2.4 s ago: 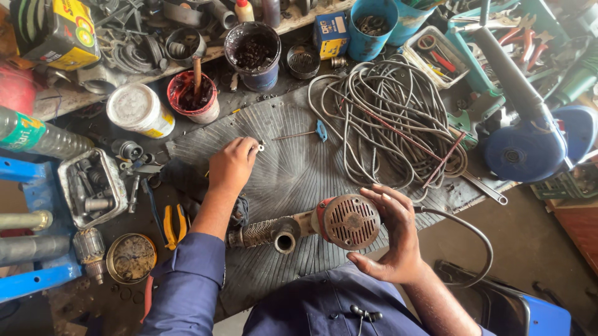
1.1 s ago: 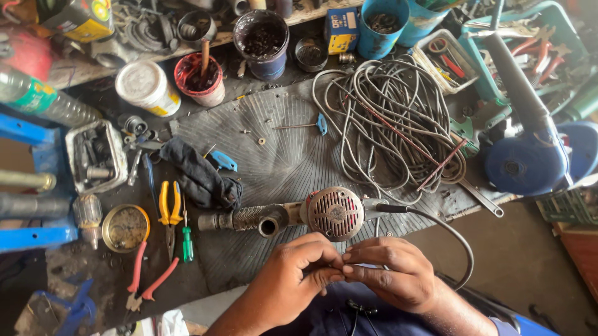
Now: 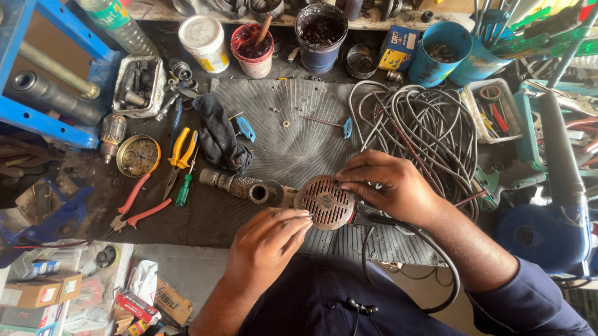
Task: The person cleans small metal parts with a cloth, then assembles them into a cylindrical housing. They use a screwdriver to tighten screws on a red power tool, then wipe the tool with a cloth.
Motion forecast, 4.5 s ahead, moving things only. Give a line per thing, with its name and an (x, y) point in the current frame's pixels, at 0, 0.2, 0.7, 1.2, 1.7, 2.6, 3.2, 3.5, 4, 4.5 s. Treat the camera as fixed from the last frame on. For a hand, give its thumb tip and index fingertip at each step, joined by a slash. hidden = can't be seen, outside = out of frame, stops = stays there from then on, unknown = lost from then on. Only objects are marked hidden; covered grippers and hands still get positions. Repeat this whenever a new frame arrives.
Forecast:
green-handled screwdriver: (186, 185) (186, 185) (186, 185) (186, 185) (186, 185) (186, 185) (186, 185) (186, 185) (186, 185) (170, 180)
left hand: (306, 227)/(305, 218) (309, 227)/(310, 219) (316, 219)/(307, 209) (308, 219)/(298, 197) (303, 213)/(297, 198) (337, 221)/(293, 150) (338, 222)/(294, 151) (334, 222)/(293, 152) (224, 200)/(214, 190) (169, 195)/(152, 190)
right hand: (348, 191)/(342, 179) (351, 191)/(343, 178) (352, 193)/(342, 177) (338, 187)/(341, 174) (334, 187)/(342, 174) (352, 179)/(342, 168) (343, 183)/(335, 172) (335, 186)/(341, 174) (327, 187)/(349, 179) (300, 240)/(302, 234)

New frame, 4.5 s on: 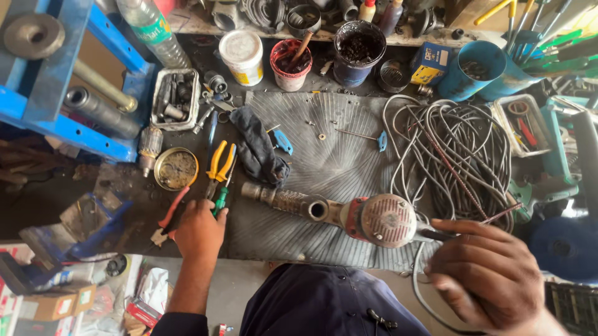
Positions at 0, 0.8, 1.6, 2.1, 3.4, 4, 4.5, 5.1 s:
green-handled screwdriver: (222, 195) (263, 260) (243, 267) (243, 263) (262, 281) (273, 273) (323, 258) (398, 251)
metal screwdriver shaft: (230, 174) (337, 255) outside (298, 261) (310, 272) (320, 274) (327, 275) (352, 242)
left hand: (226, 212)/(210, 207) (245, 274)/(262, 264) (239, 275)/(247, 264) (235, 272)/(246, 255) (259, 292)/(265, 278) (284, 290)/(284, 265) (327, 271)/(338, 244) (424, 267)/(425, 238)
right hand: (432, 270)/(437, 264) (281, 279)/(274, 254) (341, 299)/(339, 298) (295, 290)/(276, 267) (299, 306)/(286, 284) (295, 295)/(294, 291) (328, 292)/(330, 285) (386, 251)/(421, 208)

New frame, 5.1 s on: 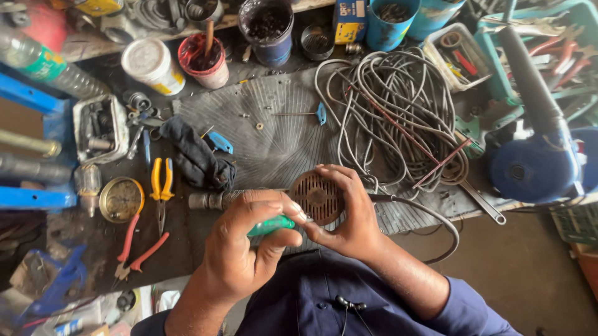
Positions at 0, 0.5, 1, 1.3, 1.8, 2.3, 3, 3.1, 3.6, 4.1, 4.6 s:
green-handled screwdriver: (277, 225) (293, 229) (305, 228) (284, 230) (309, 242) (310, 229) (311, 211) (311, 209) hidden hidden hidden
metal screwdriver shaft: (305, 220) (324, 225) (337, 220) hidden hidden hidden hidden hidden hidden hidden hidden
left hand: (300, 236)/(274, 206) (315, 233)/(294, 208) (283, 230)/(311, 218) (292, 237)/(296, 219) (330, 248)/(330, 246) (319, 229)/(323, 240) (304, 229)/(304, 244) (309, 225)/(321, 224) (339, 236)/(326, 250) (310, 244)/(305, 259) (316, 242)/(305, 262)
right hand: (307, 224)/(324, 169) (313, 223)/(331, 168) (313, 221)/(330, 168) (312, 220)/(324, 166) (313, 215)/(320, 165) (311, 225)/(318, 204) (312, 223)/(321, 204) (313, 220)/(320, 201) (313, 220)/(313, 195) (311, 223)/(313, 196) (308, 223)/(317, 203)

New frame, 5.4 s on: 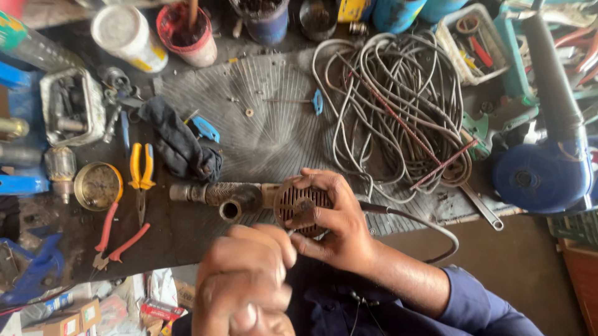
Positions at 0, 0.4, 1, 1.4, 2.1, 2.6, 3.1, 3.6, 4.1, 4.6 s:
red power drill with vented cap: (292, 202) (290, 200) (290, 192) (288, 186) (288, 194) (285, 177) (285, 176) (267, 216) (265, 224) (273, 229)
green-handled screwdriver: hidden (291, 236) (290, 227) (286, 211) (282, 224) (275, 227) (269, 229) hidden hidden hidden
metal screwdriver shaft: hidden (291, 234) (291, 225) (286, 210) (283, 221) (277, 224) (271, 226) hidden hidden hidden
left hand: (249, 306)/(274, 290) (285, 331)/(278, 316) (301, 296)/(285, 286) (271, 279)/(265, 265) (286, 292)/(271, 289) unknown
right hand: (290, 241)/(296, 222) (288, 241)/(294, 222) (288, 232)/(294, 216) (281, 226)/(289, 207) (282, 230)/(288, 214) (281, 224)/(286, 204) (274, 224)/(282, 207) (258, 253)/(267, 216) (251, 248)/(287, 194) (258, 254)/(288, 198)

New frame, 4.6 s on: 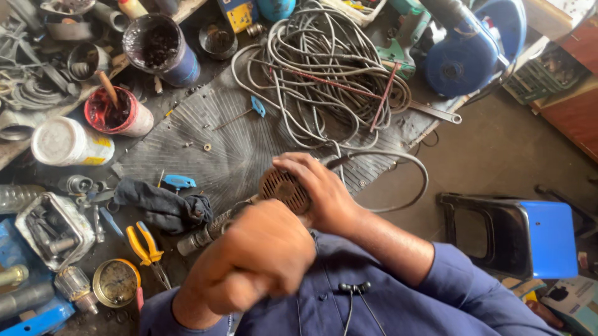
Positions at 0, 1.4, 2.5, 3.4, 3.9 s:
red power drill with vented cap: (278, 192) (281, 182) (304, 171) (303, 159) (296, 162)
green-handled screwdriver: hidden (219, 213) (287, 139) (292, 98) (274, 98)
metal screwdriver shaft: hidden (274, 200) (310, 130) hidden hidden
left hand: (258, 285)/(262, 280) (226, 222)/(244, 219) (302, 137)/(267, 115) (286, 99)/(299, 110) (272, 103)/(287, 117)
right hand: (279, 219)/(275, 160) (290, 168)/(275, 155) (298, 159)/(295, 145) (296, 156)/(295, 138) (295, 155)/(296, 139)

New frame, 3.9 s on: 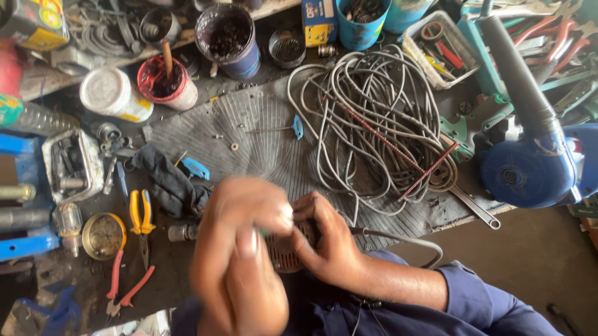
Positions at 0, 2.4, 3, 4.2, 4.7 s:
red power drill with vented cap: (288, 243) (304, 227) (299, 244) (298, 240) (217, 243)
left hand: (256, 249)/(273, 252) (313, 276)/(310, 275) (236, 287)/(241, 292) (250, 274)/(272, 271) (269, 270)/(287, 263)

